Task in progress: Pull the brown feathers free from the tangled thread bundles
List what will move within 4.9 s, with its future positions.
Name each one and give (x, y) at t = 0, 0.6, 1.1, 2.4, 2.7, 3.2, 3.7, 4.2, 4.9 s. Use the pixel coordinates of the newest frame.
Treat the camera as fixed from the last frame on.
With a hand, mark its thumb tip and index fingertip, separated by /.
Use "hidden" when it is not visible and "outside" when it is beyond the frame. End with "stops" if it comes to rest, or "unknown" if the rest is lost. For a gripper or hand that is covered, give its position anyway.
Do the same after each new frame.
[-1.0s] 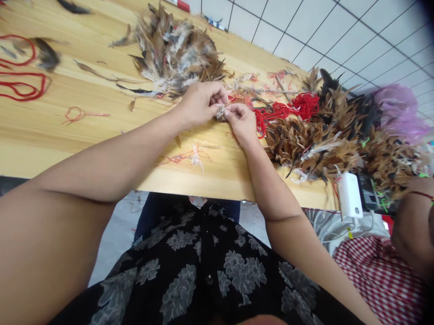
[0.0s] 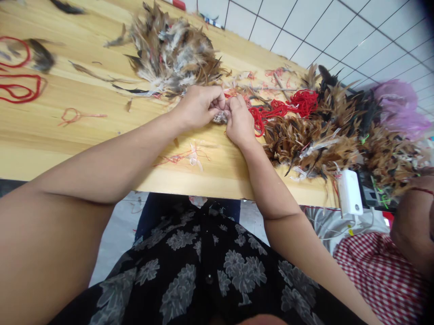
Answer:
small brown feather bundle with white base: (222, 115) (223, 114) (226, 111) (221, 112) (221, 108) (224, 112) (224, 111) (223, 114) (218, 99)
left hand: (221, 116)/(219, 110) (221, 114)/(216, 110) (216, 113)/(213, 110) (228, 98)/(209, 94) (218, 94)/(207, 88) (222, 102)/(212, 95) (220, 100)/(213, 93) (228, 99)/(212, 97) (224, 88)/(207, 85)
right hand: (220, 108)/(220, 110) (218, 107)/(224, 112) (227, 103)/(231, 109) (217, 106)/(225, 111) (213, 105)/(223, 108) (220, 101)/(220, 105) (226, 104)/(220, 104) (226, 109)/(222, 114) (224, 96)/(222, 100)

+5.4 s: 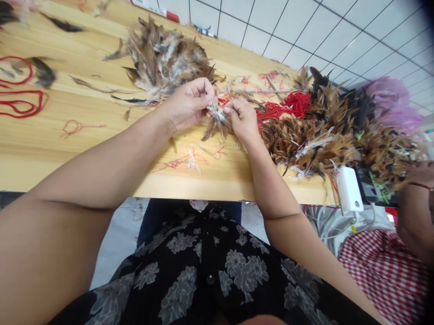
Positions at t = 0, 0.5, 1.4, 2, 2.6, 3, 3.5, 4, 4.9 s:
left hand: (225, 101)/(207, 98) (231, 100)/(209, 103) (216, 118)/(214, 120) (217, 115)/(216, 112) (219, 119)/(219, 116) (221, 122)/(217, 118) (214, 115)/(216, 114) (220, 113)/(216, 111) (220, 114)/(215, 109)
right hand: (217, 105)/(217, 113) (222, 106)/(220, 112) (216, 111)/(217, 115) (216, 115)/(213, 112) (218, 118)/(212, 116) (216, 119)/(213, 119) (212, 115)/(214, 114) (207, 110)/(216, 116) (212, 112)/(220, 118)

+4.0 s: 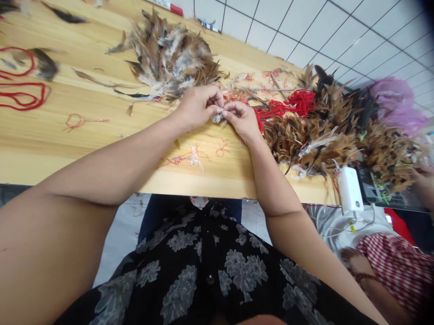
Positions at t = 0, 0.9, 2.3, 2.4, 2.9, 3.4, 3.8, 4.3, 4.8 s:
left hand: (223, 110)/(219, 108) (223, 111)/(218, 106) (216, 106)/(213, 98) (218, 106)/(213, 98) (223, 121)/(220, 113) (219, 119)/(217, 114) (219, 121)/(218, 113) (217, 118)/(220, 112) (225, 109)/(218, 105)
right hand: (211, 107)/(219, 113) (215, 109)/(223, 116) (212, 109)/(223, 114) (212, 109)/(222, 114) (214, 117)/(222, 118) (215, 115)/(221, 115) (211, 108)/(218, 110) (216, 108)/(220, 113) (220, 106)/(218, 114)

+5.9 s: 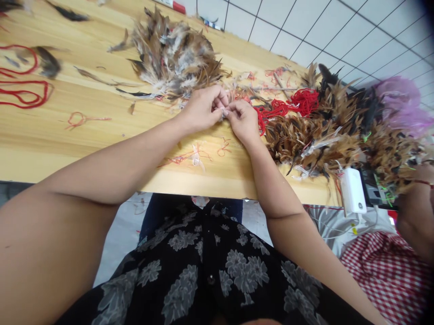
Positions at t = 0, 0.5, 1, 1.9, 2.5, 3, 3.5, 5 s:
small brown feather bundle with white base: (224, 113) (224, 110) (222, 112) (226, 115) (232, 112) (233, 111) (231, 95) (216, 96)
left hand: (226, 116)/(223, 108) (218, 108)/(220, 105) (231, 109)/(221, 107) (230, 113)/(221, 108) (224, 119)/(221, 116) (221, 122)/(221, 118) (232, 108)/(222, 112) (214, 112)/(211, 115)
right hand: (214, 110)/(220, 113) (217, 104)/(221, 106) (210, 105)/(220, 108) (218, 110)/(226, 113) (232, 109)/(232, 111) (233, 110)/(234, 110) (223, 97)/(229, 101) (217, 115)/(214, 115)

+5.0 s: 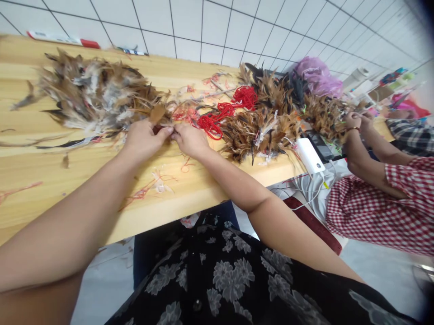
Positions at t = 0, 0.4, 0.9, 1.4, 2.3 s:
small brown feather bundle with white base: (161, 117) (159, 118) (170, 118) (242, 1) hidden
left hand: (166, 132)/(162, 136) (165, 132)/(161, 136) (171, 130)/(165, 131) (165, 125)/(163, 122) (139, 106)/(147, 103)
right hand: (170, 134)/(169, 134) (170, 136)/(169, 136) (179, 130)/(175, 133) (234, 57)/(239, 72) (235, 156)/(230, 154)

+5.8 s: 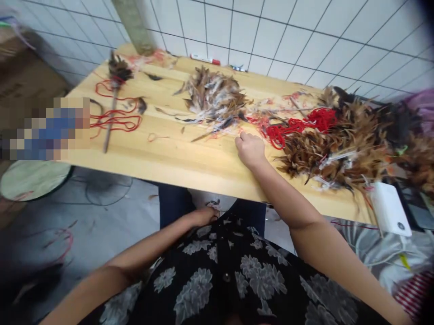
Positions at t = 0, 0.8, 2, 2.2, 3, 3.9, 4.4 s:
small dark and brown feather bundle: (224, 125) (238, 122) (228, 132) (228, 132) hidden (235, 117) (235, 118)
left hand: (222, 216)/(222, 217) (224, 131)/(229, 127) (189, 102)/(182, 105) (191, 104)/(183, 109) (219, 107)/(209, 110) (235, 126)/(227, 126) (240, 125)/(227, 128)
right hand: (241, 141)/(235, 143) (243, 131)/(233, 134) (230, 145)/(223, 149) (227, 148)/(220, 152) unknown

